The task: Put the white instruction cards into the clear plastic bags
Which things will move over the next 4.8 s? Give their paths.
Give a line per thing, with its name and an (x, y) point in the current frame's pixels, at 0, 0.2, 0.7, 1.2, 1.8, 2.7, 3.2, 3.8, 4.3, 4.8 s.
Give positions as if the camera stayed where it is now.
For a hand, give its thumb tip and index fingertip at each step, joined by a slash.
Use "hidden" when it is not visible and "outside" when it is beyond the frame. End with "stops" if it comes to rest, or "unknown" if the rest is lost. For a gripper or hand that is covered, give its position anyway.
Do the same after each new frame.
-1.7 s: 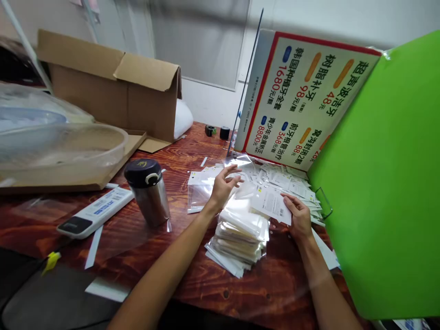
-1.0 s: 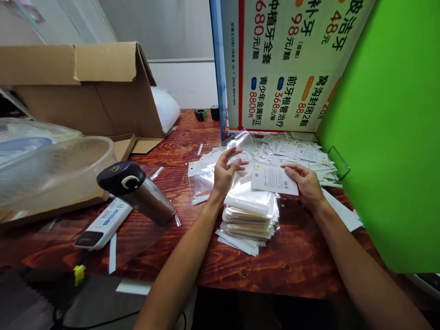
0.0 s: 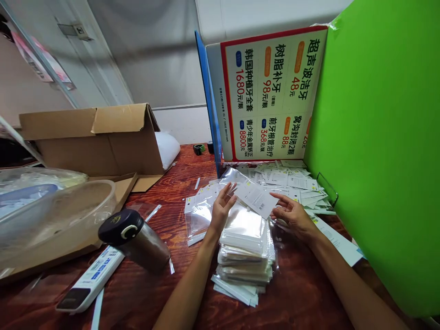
white instruction card: (256, 197) (256, 196) (255, 196) (254, 197) (257, 203) (256, 202) (257, 203) (265, 189) hidden hidden
clear plastic bag: (235, 183) (237, 181) (242, 187) (243, 186) (250, 195) (251, 195) (252, 197) (263, 188) hidden hidden
white instruction card: (338, 241) (338, 241) (338, 241) (338, 241) (338, 241) (338, 241) (338, 241) (338, 241) (338, 241) (322, 241)
left hand: (236, 195)/(232, 181) (239, 196)/(234, 182) (240, 198)/(237, 186) (241, 199)/(243, 191) (247, 206)/(249, 199) (249, 209)/(251, 201) (249, 210)/(251, 201) (249, 208)/(250, 196) (236, 208)/(240, 199) (241, 204)/(231, 203)
right hand: (272, 209)/(270, 193) (273, 207)/(270, 192) (271, 207)/(270, 194) (267, 209)/(268, 191) (263, 221)/(261, 197) (262, 216)/(262, 202) (262, 215)/(264, 202) (279, 197)/(278, 192) (330, 241)/(340, 242) (336, 249)/(354, 259)

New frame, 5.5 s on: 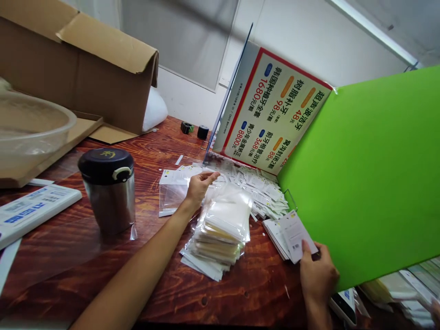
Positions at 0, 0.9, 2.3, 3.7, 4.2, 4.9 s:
white instruction card: (297, 236) (239, 208) (237, 193) (228, 185) (272, 189) hidden
clear plastic bag: (219, 180) hidden (230, 188) (226, 184) (271, 189) hidden
right hand: (305, 238)/(307, 242) (254, 199)/(251, 200) (250, 206)/(256, 191) (238, 208)/(240, 198) (278, 204)/(281, 197) (289, 244)/(295, 246)

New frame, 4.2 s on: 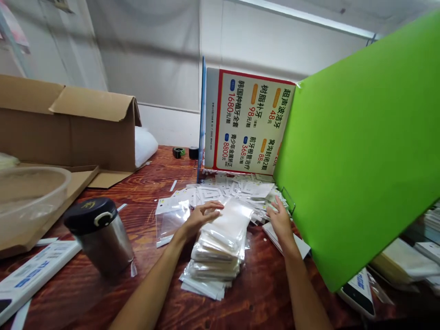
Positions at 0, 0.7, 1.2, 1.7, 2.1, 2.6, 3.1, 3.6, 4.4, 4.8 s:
white instruction card: (292, 242) (281, 243) (280, 228) (240, 208) (247, 205) (237, 212) (241, 213) (237, 209) (225, 202) (218, 209)
clear plastic bag: (228, 223) (228, 223) (225, 212) (227, 211) (231, 212) (214, 206) (211, 201) (220, 195) (226, 190) (231, 204)
left hand: (221, 214)/(223, 210) (214, 209)/(215, 199) (210, 204)/(213, 193) (212, 208)/(214, 195) (214, 204)/(217, 198) (206, 199)/(207, 192) (206, 195)/(201, 184) (216, 199)/(213, 186) (221, 203)/(220, 191) (218, 206)/(223, 203)
right hand: (270, 206)/(274, 197) (291, 244)/(299, 244) (300, 232)/(301, 235) (248, 205)/(248, 197) (258, 204)/(256, 198) (254, 215)/(249, 205) (255, 211)/(250, 206) (256, 207)/(256, 202) (241, 216)/(250, 205) (238, 219)/(246, 212)

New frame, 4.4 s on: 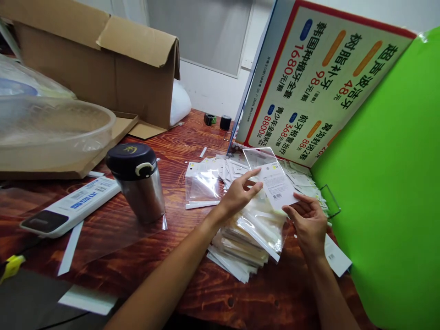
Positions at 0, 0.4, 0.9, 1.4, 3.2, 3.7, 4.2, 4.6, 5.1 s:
white instruction card: (276, 185) (269, 192) (265, 185) hidden hidden hidden hidden hidden hidden
clear plastic bag: (265, 171) (266, 187) (262, 182) hidden hidden hidden hidden hidden hidden
white instruction card: (336, 256) (336, 256) (336, 256) (336, 256) (345, 250) (253, 198) (261, 201) (266, 203) (270, 202)
clear plastic bag: hidden hidden hidden (262, 209) (250, 207) (228, 168) (232, 177) (240, 177) (241, 177)
left hand: (263, 184)/(261, 169) (260, 186)/(263, 184) (262, 194)/(263, 196) (256, 178)/(246, 184) (230, 174)/(233, 185) (227, 173)/(232, 185) (232, 173)/(236, 185) (237, 176)/(241, 187) (242, 180)/(244, 189)
right hand: (284, 206)/(294, 195) (280, 208)/(289, 202) (271, 203)/(281, 189) (338, 220)/(333, 215) (363, 263)/(364, 261) (273, 192)/(272, 190) (278, 193)/(277, 193) (284, 197)/(281, 197) (287, 198)/(285, 198)

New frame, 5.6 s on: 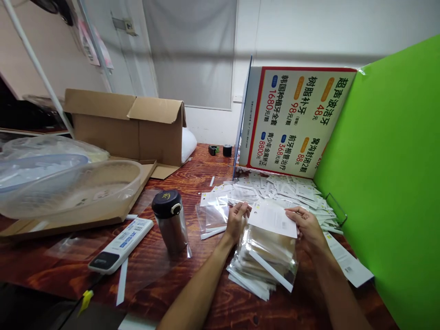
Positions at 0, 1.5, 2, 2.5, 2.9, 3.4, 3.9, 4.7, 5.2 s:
white instruction card: (273, 219) (274, 218) (276, 221) (273, 217) (269, 191) (280, 177) (306, 179) (325, 190) (307, 168)
clear plastic bag: (244, 200) (242, 200) (241, 198) (240, 198) (238, 173) (239, 156) (261, 152) (270, 147) (265, 145)
left hand: (247, 203)/(248, 212) (246, 203)/(248, 213) (245, 203)/(248, 214) (248, 204)/(250, 214) (252, 175)/(251, 188) (244, 156)/(243, 160) (268, 153)/(271, 152) (277, 153)/(281, 151) (284, 156)/(284, 156)
right hand: (285, 212)/(287, 212) (284, 211)/(285, 211) (283, 212)/(283, 210) (284, 211)/(285, 210) (285, 188)/(287, 190) (286, 166)/(287, 167) (316, 159)/(314, 161) (337, 164)/(331, 166) (332, 152)/(329, 154)

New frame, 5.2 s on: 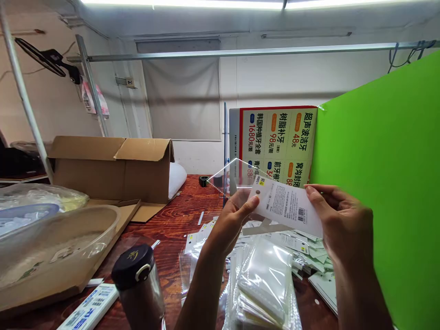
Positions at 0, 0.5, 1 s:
white instruction card: (287, 204) (246, 195) (247, 202)
clear plastic bag: (241, 185) (242, 191) (241, 195)
left hand: (259, 197)/(262, 194) (257, 203)/(254, 193) (255, 210)/(257, 204)
right hand: (307, 188)/(307, 188) (269, 213)/(272, 183) (263, 226)/(261, 195)

